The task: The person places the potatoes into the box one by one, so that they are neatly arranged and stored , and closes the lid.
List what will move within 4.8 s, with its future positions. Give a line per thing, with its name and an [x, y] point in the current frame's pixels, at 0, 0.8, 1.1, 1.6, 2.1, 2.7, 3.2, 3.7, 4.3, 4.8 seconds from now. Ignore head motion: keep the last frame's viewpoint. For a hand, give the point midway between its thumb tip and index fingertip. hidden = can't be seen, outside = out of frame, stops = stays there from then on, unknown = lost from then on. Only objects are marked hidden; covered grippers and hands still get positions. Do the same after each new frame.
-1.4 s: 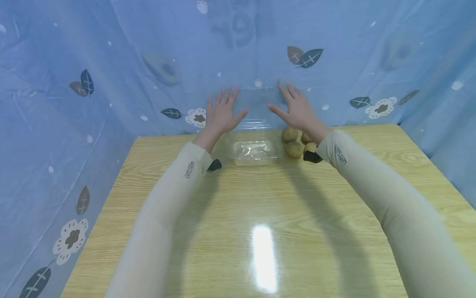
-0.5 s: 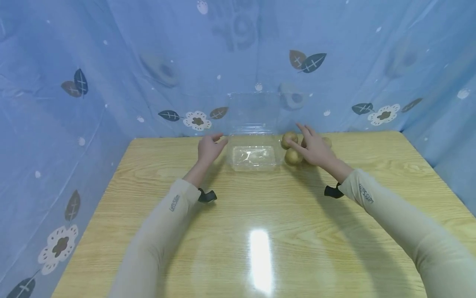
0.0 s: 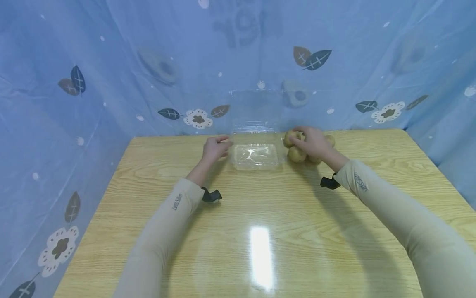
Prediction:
round yellow-brown potato: [292, 138] [292, 138] [291, 138] [290, 137] [289, 137] [290, 135] [293, 125] [271, 130] [243, 143] [240, 146]
right hand: [294, 133] [292, 135] [292, 136] [290, 136] [289, 136] [290, 133] [293, 125] [271, 130] [242, 143] [239, 146]

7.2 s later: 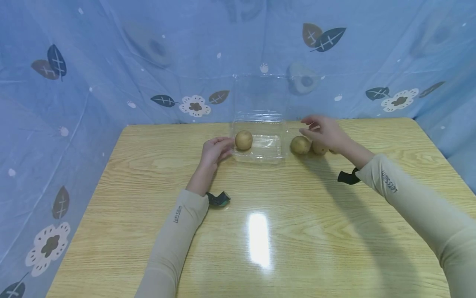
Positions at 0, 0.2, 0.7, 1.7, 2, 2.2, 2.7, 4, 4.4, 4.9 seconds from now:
oval darker brown potato: [316, 130] [316, 130] [316, 130] [319, 121] [315, 117] [305, 115] [271, 127] [257, 137] stops
right hand: [303, 127] [317, 125] [317, 128] [316, 120] [313, 116] [302, 114] [268, 126] [254, 137] [255, 135] [271, 128]

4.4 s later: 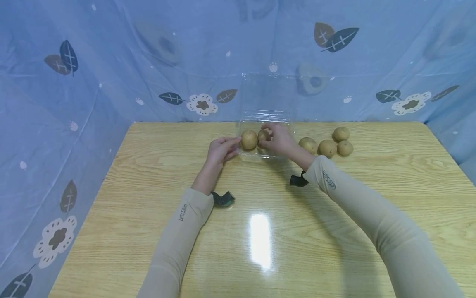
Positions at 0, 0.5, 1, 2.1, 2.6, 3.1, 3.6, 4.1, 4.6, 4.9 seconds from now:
small yellow-brown potato: [341, 134] [341, 134] [341, 134] [341, 134] [341, 134] [340, 134] [339, 132] [334, 124] [292, 128] [280, 133]
right hand: [262, 135] [279, 128] [307, 140] [353, 139] [347, 130] [342, 128] [339, 129] [332, 121] [290, 128] [278, 133]

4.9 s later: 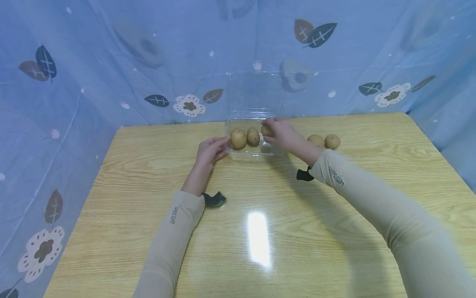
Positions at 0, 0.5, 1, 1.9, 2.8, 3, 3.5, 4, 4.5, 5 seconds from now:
large round yellow-brown potato: [294, 142] [294, 142] [294, 142] [294, 142] [294, 142] [291, 142] [291, 142] [291, 142] [292, 128] [256, 138]
right hand: [265, 130] [263, 133] [264, 131] [293, 124] [293, 139] [292, 139] [289, 140] [291, 140] [293, 126] [258, 135]

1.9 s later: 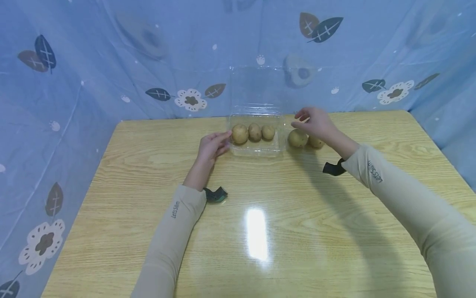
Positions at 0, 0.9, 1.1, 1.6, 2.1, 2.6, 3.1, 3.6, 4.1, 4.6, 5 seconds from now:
large round yellow-brown potato: [297, 139] [297, 139] [295, 138] [295, 138] [295, 138] [297, 124] [262, 133] [242, 137] [240, 136] stops
right hand: [296, 120] [295, 135] [294, 135] [292, 137] [293, 136] [295, 123] [261, 131] [241, 134] [238, 135] stops

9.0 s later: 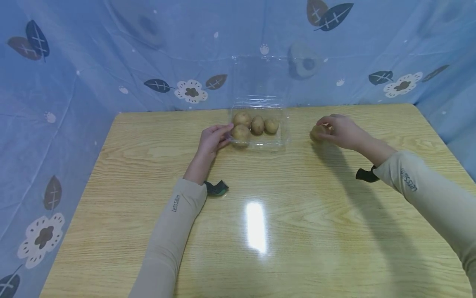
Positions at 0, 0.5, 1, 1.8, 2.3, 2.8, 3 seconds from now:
medium yellow-brown potato: [318, 133] [319, 133] [319, 132] [307, 116] [273, 127] [261, 135] [260, 135]
right hand: [320, 131] [318, 131] [317, 131] [304, 116] [269, 127] [259, 133] [258, 133]

